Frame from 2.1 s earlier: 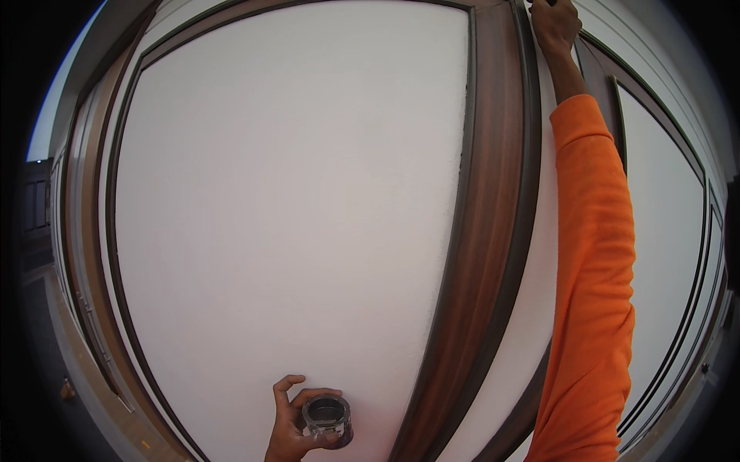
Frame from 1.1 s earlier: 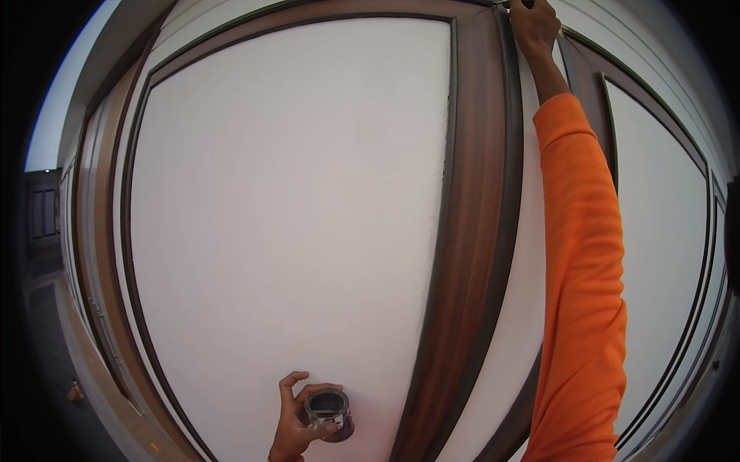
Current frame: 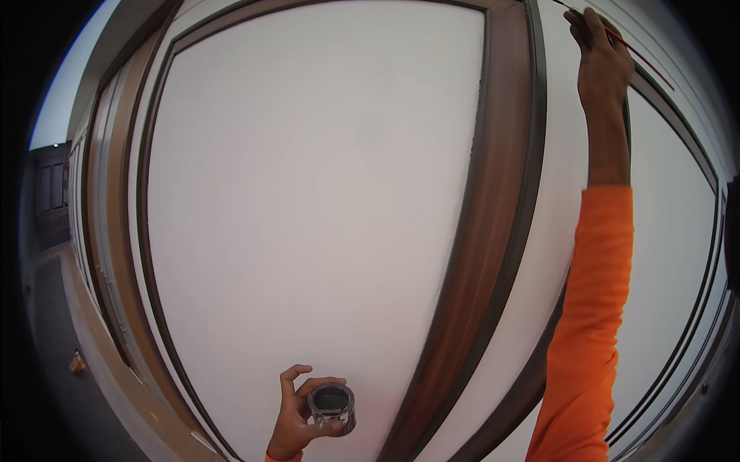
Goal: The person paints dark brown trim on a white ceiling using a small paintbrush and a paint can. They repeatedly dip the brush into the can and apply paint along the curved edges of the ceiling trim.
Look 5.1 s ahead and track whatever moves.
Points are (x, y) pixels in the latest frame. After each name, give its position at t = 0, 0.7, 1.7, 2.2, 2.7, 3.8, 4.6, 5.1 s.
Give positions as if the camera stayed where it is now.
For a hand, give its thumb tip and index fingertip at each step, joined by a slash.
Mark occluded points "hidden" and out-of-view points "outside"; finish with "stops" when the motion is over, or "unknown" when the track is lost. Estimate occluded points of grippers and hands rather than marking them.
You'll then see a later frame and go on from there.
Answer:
small metal paint can: (332, 409) (335, 438) (332, 431) (353, 417) (362, 419) (370, 431) (375, 436) (377, 437)
thin red paintbrush: (615, 38) (412, 394) (396, 393) (424, 374) (621, 62) (595, 24) stops
left hand: (348, 423)/(307, 369) outside/(322, 390) (338, 461)/(324, 388) (352, 449)/(338, 374) (371, 440)/(352, 383) (376, 446)/(362, 401) (382, 447)/(369, 408) (383, 448)/(370, 409)
right hand: (588, 16)/(581, 15) (363, 422)/(366, 408) (368, 408)/(376, 405) (430, 366)/(425, 374) (600, 45)/(597, 45) (573, 14)/(577, 23) stops

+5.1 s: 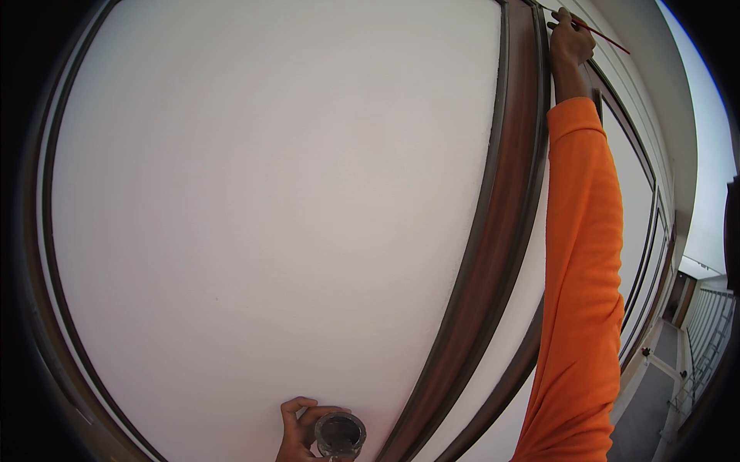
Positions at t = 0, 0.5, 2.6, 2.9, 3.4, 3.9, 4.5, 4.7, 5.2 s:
small metal paint can: (340, 437) (341, 437) hidden (341, 437) (343, 436) (343, 435) (366, 457) outside (384, 456)
thin red paintbrush: (583, 25) (584, 23) (586, 31) (585, 32) (589, 38) (599, 70) (460, 404) (449, 415) (447, 395)
right hand: (561, 9)/(559, 15) (563, 10)/(563, 16) (562, 17)/(562, 22) (565, 19)/(563, 24) (565, 21)/(564, 27) (584, 47)/(577, 47) (417, 435)/(425, 422) (396, 449)/(403, 441) (401, 431)/(410, 424)

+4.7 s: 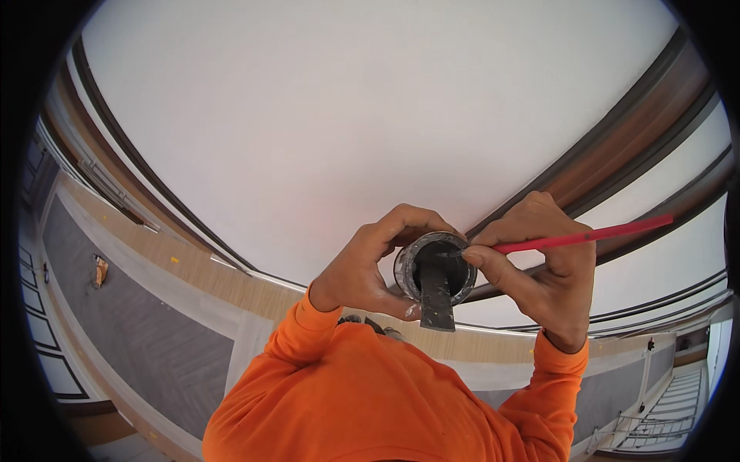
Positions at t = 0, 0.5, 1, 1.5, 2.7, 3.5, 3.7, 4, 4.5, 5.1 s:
small metal paint can: (436, 270) (447, 259) (451, 253) (471, 215) (395, 207) (387, 208) (388, 212) (383, 206) (385, 211) (382, 217)
thin red paintbrush: (557, 240) (563, 211) (548, 206) (561, 195) hidden hidden hidden hidden hidden hidden
left hand: (427, 320)/(445, 223) (444, 305)/(454, 215) (449, 301)/(462, 215) (477, 269)/(482, 177) (392, 252)/(402, 179) (393, 238)/(397, 177) (395, 240)/(396, 179) (378, 244)/(395, 170) (379, 249)/(395, 177) (373, 253)/(391, 182)
right hand: (471, 255)/(487, 247) (486, 232)/(501, 227) (492, 225)/(503, 221) (576, 182)/(556, 197) unknown

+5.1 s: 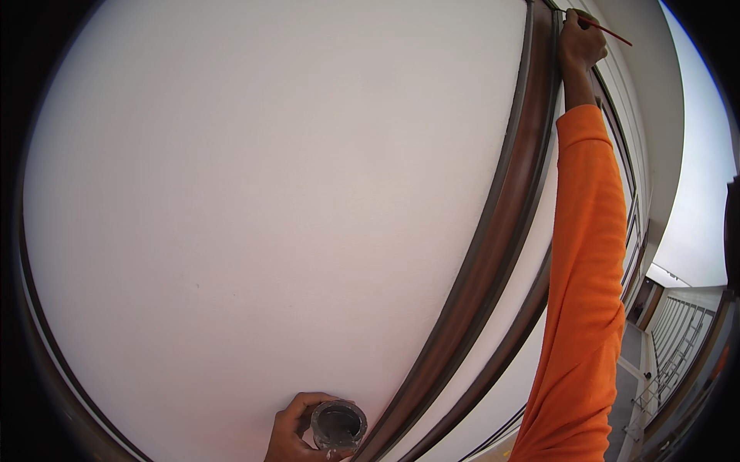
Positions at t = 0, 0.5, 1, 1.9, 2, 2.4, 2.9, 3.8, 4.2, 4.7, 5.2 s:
small metal paint can: (339, 426) (342, 429) (343, 424) (338, 415) (338, 413) (342, 413) (341, 406) (367, 420) (363, 431) (383, 418) (389, 415)
thin red paintbrush: (592, 23) (595, 26) (594, 29) (593, 30) (592, 28) (594, 29) (582, 26) (606, 29) (612, 30) (615, 23) (613, 24)
left hand: (347, 454)/(332, 398) (352, 458)/(336, 399) (354, 451)/(337, 392) (348, 441)/(333, 383) (349, 439)/(334, 381) (358, 439)/(337, 391) (349, 433)/(336, 376) (367, 423)/(366, 393) (368, 436)/(365, 403) (388, 428)/(381, 392) (397, 429)/(386, 390)
right hand: (569, 11)/(575, 11) (574, 12)/(578, 13) (573, 18)/(575, 18) (568, 18)/(571, 22) (568, 16)/(572, 18) (572, 17)/(576, 18) (561, 17)/(567, 18) (582, 18)/(586, 20) (589, 17)/(593, 21) stops

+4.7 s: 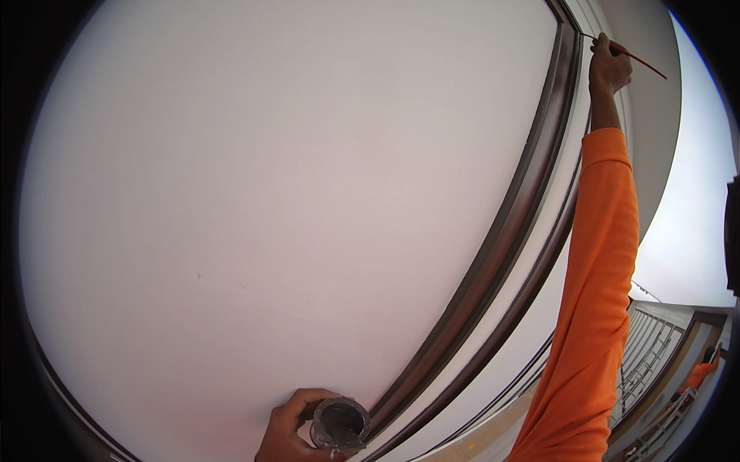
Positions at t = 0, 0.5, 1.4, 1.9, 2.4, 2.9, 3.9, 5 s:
small metal paint can: (340, 425) (345, 423) (333, 424) (331, 423) (338, 422) (344, 421) (360, 423) (354, 421)
thin red paintbrush: (623, 51) (621, 51) (614, 50) (615, 50) (611, 44) (613, 33) (630, 36) (621, 39)
right hand: (599, 33)/(599, 42) (598, 37)/(600, 42) (593, 40)/(598, 43) (591, 40)/(595, 43) (588, 37)/(593, 40) (591, 29)/(595, 30) (608, 22)/(613, 28) (600, 21)/(602, 23)

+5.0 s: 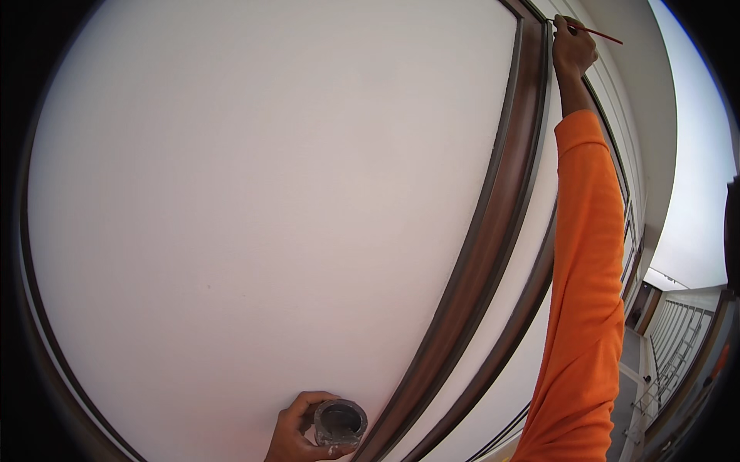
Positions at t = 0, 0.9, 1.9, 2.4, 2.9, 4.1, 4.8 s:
thin red paintbrush: (584, 29) (569, 5) outside outside outside outside outside
left hand: (341, 425)/(342, 401) (339, 426)/(339, 403) (339, 453)/(331, 407) outside/(326, 404) (352, 450)/(334, 405) (346, 439)/(337, 403) (342, 425)/(343, 402)
right hand: (558, 16)/(562, 17) outside outside outside outside outside outside

